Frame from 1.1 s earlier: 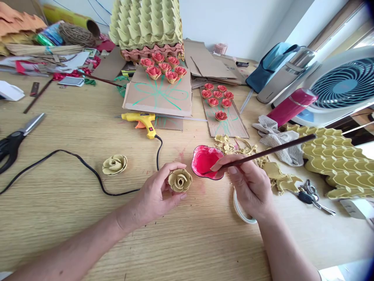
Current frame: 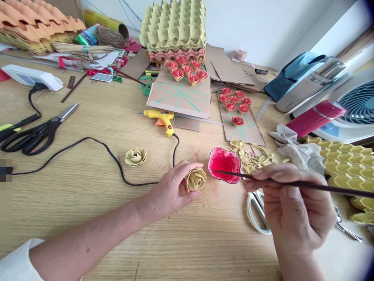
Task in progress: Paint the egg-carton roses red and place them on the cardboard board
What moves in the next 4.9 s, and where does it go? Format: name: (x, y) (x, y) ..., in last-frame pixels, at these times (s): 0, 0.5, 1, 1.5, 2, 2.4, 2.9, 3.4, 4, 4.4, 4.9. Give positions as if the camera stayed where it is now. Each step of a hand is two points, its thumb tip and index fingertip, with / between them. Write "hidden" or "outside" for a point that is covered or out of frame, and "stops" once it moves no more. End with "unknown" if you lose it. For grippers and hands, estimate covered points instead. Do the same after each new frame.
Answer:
long dark paintbrush: (295, 183) (290, 221) (277, 239) (281, 238) (275, 242) (276, 245) (290, 237) (287, 174) (310, 180) (295, 219) (294, 219)
left hand: (196, 189)/(203, 169) (199, 192)/(203, 171) (200, 193)/(207, 173) (199, 191)/(206, 174) (201, 194)/(205, 175) (202, 194)/(204, 173) (202, 192)/(202, 171) (195, 187)/(200, 170) (197, 188)/(201, 169) (198, 192)/(203, 172) (198, 192)/(202, 173)
right hand: (282, 184)/(273, 183) (247, 210)/(234, 208) (227, 214)/(219, 206) (233, 219)/(223, 210) (233, 223)/(215, 215) (238, 231)/(220, 220) (245, 223)/(230, 216) (246, 176)/(235, 177) (258, 181)/(245, 176) (255, 211)/(241, 205) (253, 206)/(246, 201)

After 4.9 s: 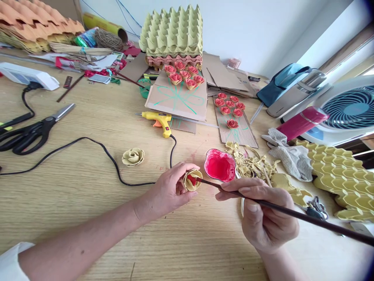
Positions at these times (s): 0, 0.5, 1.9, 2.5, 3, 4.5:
long dark paintbrush: (283, 210) (283, 222) (306, 182) (297, 182) (306, 202) (302, 206)
yellow egg-carton rose: (192, 180) (193, 181) (191, 175) (191, 175) (196, 195) (197, 193)
left hand: (195, 192)/(199, 173) (197, 193)/(198, 174) (201, 189)/(195, 167) (198, 188)/(195, 166) (198, 210)/(205, 180) (201, 208)/(207, 183)
right hand: (246, 200)/(240, 196) (233, 208)/(231, 199) (254, 178)/(252, 176) (247, 177)/(238, 178) (252, 190)/(241, 187) (251, 193)/(243, 191)

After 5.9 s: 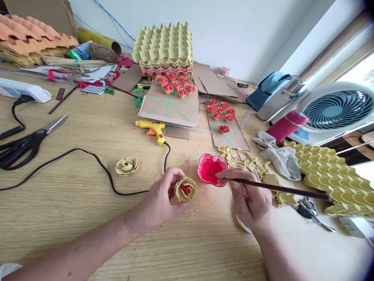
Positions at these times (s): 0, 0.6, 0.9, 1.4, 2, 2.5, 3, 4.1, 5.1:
long dark paintbrush: (269, 187) (267, 180) (282, 187) (278, 184) (275, 218) (275, 209) (276, 206) (270, 223) (225, 236)
left hand: (189, 203)/(184, 184) (193, 196)/(189, 178) (196, 192)/(191, 176) (189, 189)/(200, 188) (190, 189)/(196, 182) (189, 184)/(197, 187) (188, 184)/(197, 184) (190, 197)/(187, 176) (188, 196)/(185, 181)
right hand: (231, 183)/(223, 181) (234, 182)/(221, 181) (255, 189)/(241, 182) (247, 189)/(236, 182) (243, 213)/(225, 202) (245, 206)/(229, 198) (247, 204)/(233, 197) (233, 213)/(217, 210) (217, 224)/(199, 228)

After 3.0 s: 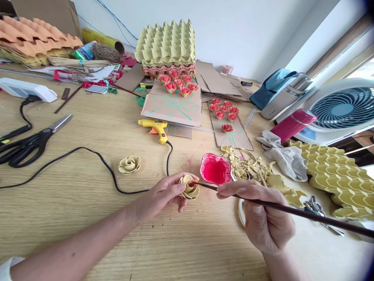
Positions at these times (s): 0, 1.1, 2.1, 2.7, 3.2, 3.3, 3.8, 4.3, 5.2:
long dark paintbrush: (283, 208) (277, 226) (228, 237) (286, 202) (266, 179) (287, 176) (260, 229) (256, 232) (287, 212)
yellow egg-carton rose: (189, 187) (187, 184) (185, 186) (185, 183) (184, 182) (184, 182) (185, 183) (186, 186) (183, 180)
left hand: (191, 183)/(199, 184) (192, 196)/(190, 175) (190, 196)/(187, 180) (188, 193)/(189, 174) (190, 193)/(189, 172) (190, 193)/(189, 172) (192, 196)/(190, 175) (194, 196)/(190, 180) (194, 194)/(189, 172)
right hand: (252, 205)/(238, 198) (237, 214)/(221, 211) (221, 225)/(202, 228) (238, 192)/(226, 186) (236, 182)/(222, 176) (246, 181)/(232, 175) (238, 224)/(217, 211) (230, 224)/(209, 214) (249, 203)/(231, 194)

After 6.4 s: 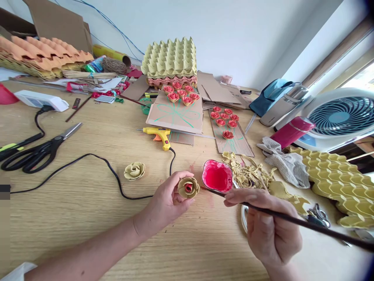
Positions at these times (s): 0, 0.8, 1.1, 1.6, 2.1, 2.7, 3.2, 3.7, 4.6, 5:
long dark paintbrush: (286, 218) (251, 237) (249, 234) (246, 234) (231, 234) (237, 235) (244, 235) (278, 196) (292, 207) (260, 233)
right hand: (260, 214)/(245, 205) (235, 237)/(216, 226) (234, 232)/(217, 220) (232, 235)/(218, 222) (227, 232)/(207, 223) (233, 241)/(216, 231) (234, 234)/(217, 222) (239, 190)/(226, 183) (242, 197)/(229, 190) (239, 226)/(221, 219)

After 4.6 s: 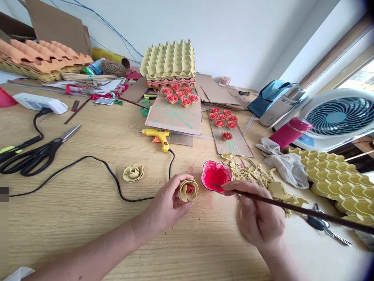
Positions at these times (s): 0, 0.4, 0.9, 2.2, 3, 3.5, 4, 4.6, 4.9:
long dark paintbrush: (291, 208) (260, 234) (256, 235) (233, 236) (256, 192) (283, 230) (240, 238) (229, 237) (228, 238)
left hand: (191, 202)/(193, 180) (191, 204)/(196, 185) (190, 205)/(196, 186) (193, 203)/(191, 186) (197, 200)/(190, 179) (194, 202)/(189, 183) stops
right hand: (242, 198)/(229, 191) (239, 228)/(221, 220) (236, 225)/(217, 218) (232, 237)/(212, 228) (233, 189)/(219, 188) (247, 217)/(231, 209) (222, 225)/(207, 220) (227, 233)/(205, 227) (227, 235)/(206, 229)

